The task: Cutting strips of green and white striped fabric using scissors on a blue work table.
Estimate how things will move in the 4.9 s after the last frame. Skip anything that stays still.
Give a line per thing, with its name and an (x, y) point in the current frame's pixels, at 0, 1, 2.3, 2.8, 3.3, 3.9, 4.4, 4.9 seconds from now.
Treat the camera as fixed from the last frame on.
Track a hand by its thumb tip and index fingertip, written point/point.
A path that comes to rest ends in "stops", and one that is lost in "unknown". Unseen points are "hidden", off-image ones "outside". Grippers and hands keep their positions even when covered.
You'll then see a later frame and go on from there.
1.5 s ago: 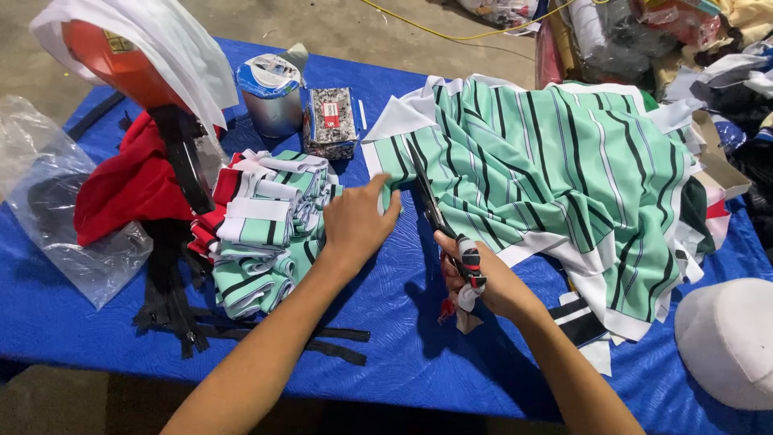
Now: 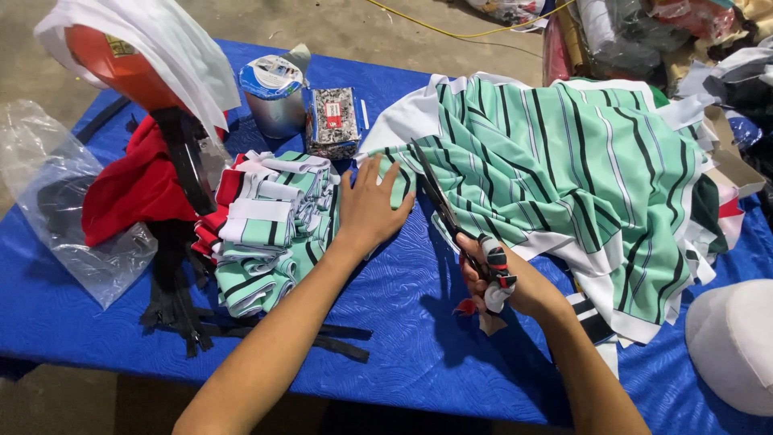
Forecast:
large black scissors with cloth-wrapped handles: (454, 227) (519, 176) (553, 201) (520, 174) (532, 188) (497, 250) (485, 269) (470, 260)
large mint-green striped fabric with white border: (556, 187) (568, 187) (579, 192) (574, 185) (574, 183) (569, 188) (565, 192) (560, 190)
left hand: (413, 191)/(397, 167) (469, 275)/(476, 233) (497, 216)/(487, 183) (449, 179)/(431, 148) (436, 177)/(435, 165) (442, 172)/(443, 167) (439, 204)/(440, 196) (456, 226)/(451, 212)
right hand: (449, 238)/(468, 284) (582, 192)/(559, 236) (573, 231)/(535, 261) (532, 178)/(503, 210) (573, 182)/(528, 236) (522, 249)/(512, 306) (495, 278)/(496, 331) (495, 289)/(471, 262)

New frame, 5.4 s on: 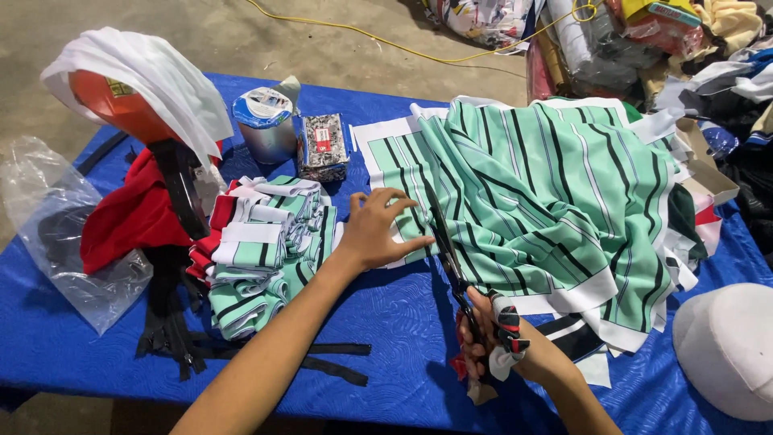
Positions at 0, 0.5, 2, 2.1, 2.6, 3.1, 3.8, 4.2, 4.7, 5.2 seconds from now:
left hand: (432, 243)/(418, 208) (427, 224)/(434, 209) (425, 243)/(414, 199) (425, 246)/(416, 198) (405, 226)/(417, 223) (413, 228)/(401, 187) (516, 234)/(444, 257) (438, 221)/(431, 204) (413, 241)/(418, 234) (414, 244)/(417, 237)
right hand: (471, 291)/(467, 343) (478, 287)/(471, 332) (482, 288)/(473, 336) (476, 298)/(472, 348) (457, 300)/(462, 352) (465, 294)/(461, 342) (452, 297)/(461, 347) (466, 296)/(461, 347) (456, 294)/(461, 344) (453, 292)/(467, 342)

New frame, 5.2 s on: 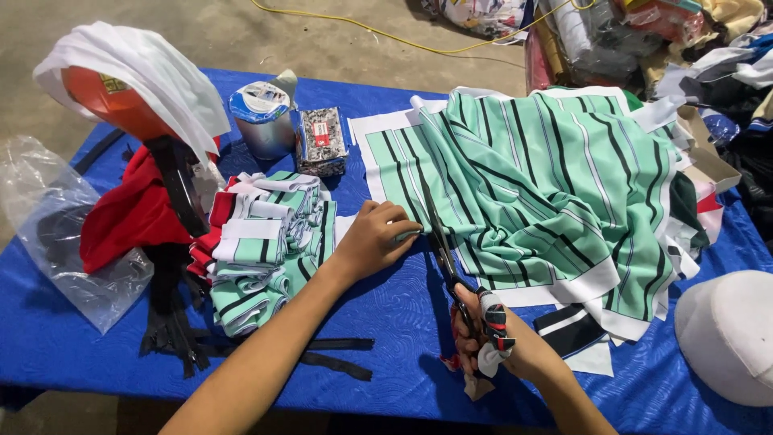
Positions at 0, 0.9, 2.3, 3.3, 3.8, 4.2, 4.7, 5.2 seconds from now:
large black scissors with cloth-wrapped handles: (449, 271) (448, 270) (439, 254) (436, 252) (435, 241) (434, 241) (432, 233) (428, 228)
right hand: (455, 285)/(470, 335) (449, 290)/(471, 337) (442, 275)/(461, 321) (432, 272)/(461, 312) (435, 268)/(434, 295) (428, 272)/(430, 300) (421, 261)/(430, 295) (418, 252)/(435, 296)

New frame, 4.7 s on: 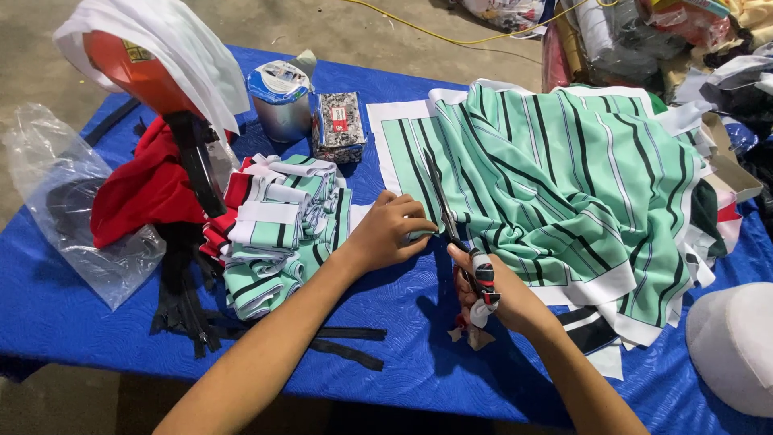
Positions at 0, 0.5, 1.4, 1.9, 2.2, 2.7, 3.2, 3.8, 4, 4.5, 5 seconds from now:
large black scissors with cloth-wrapped handles: (451, 227) (448, 221) (446, 218) (444, 216) (444, 215) (444, 215) (444, 210) (443, 205) stops
left hand: (429, 238)/(435, 230) (429, 238)/(434, 231) (424, 222)/(418, 187) (420, 207)/(422, 201) (419, 210)/(422, 204) (420, 210)/(422, 205) (421, 212)/(423, 207) (420, 212)/(423, 208) (421, 214)/(423, 208) (421, 215)/(423, 210) (411, 210)/(407, 210)
right hand: (438, 254)/(444, 289) (438, 246)/(452, 290) (441, 241)/(449, 284) (439, 236)/(455, 282) (440, 233)/(456, 276) (433, 241)/(442, 281) (431, 227)/(453, 268) (438, 218)/(451, 254) (438, 217)/(445, 253) (443, 207)/(449, 243) (437, 207)/(454, 244)

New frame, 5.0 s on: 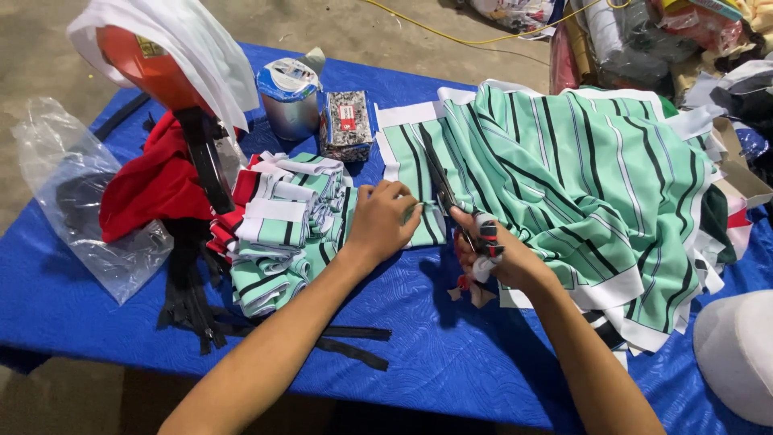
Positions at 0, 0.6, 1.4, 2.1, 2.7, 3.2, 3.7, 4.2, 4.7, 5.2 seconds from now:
large black scissors with cloth-wrapped handles: (449, 203) (523, 221) (477, 258) (480, 250) (463, 228) (468, 226) (469, 234) (465, 226) stops
large mint-green striped fabric with white border: (564, 196) (570, 197) (571, 198) (570, 198) (570, 197) (575, 196) (584, 191) (578, 195) stops
left hand: (419, 209)/(414, 209) (469, 267)/(483, 236) (425, 198)/(422, 183) (423, 193)/(418, 177) (424, 195)/(420, 182) (420, 178)/(414, 158) (517, 157)/(474, 169) (425, 175)/(418, 153) (411, 181)/(417, 173) (418, 179)/(418, 174)
right hand: (446, 207)/(461, 245) (560, 232)/(551, 285) (493, 270)/(505, 318) (494, 260)/(499, 307) (479, 240)/(476, 283) (472, 241)/(488, 286) (471, 246)/(485, 287) (466, 245)/(472, 286) (459, 238)/(476, 285) (452, 246)/(466, 288)

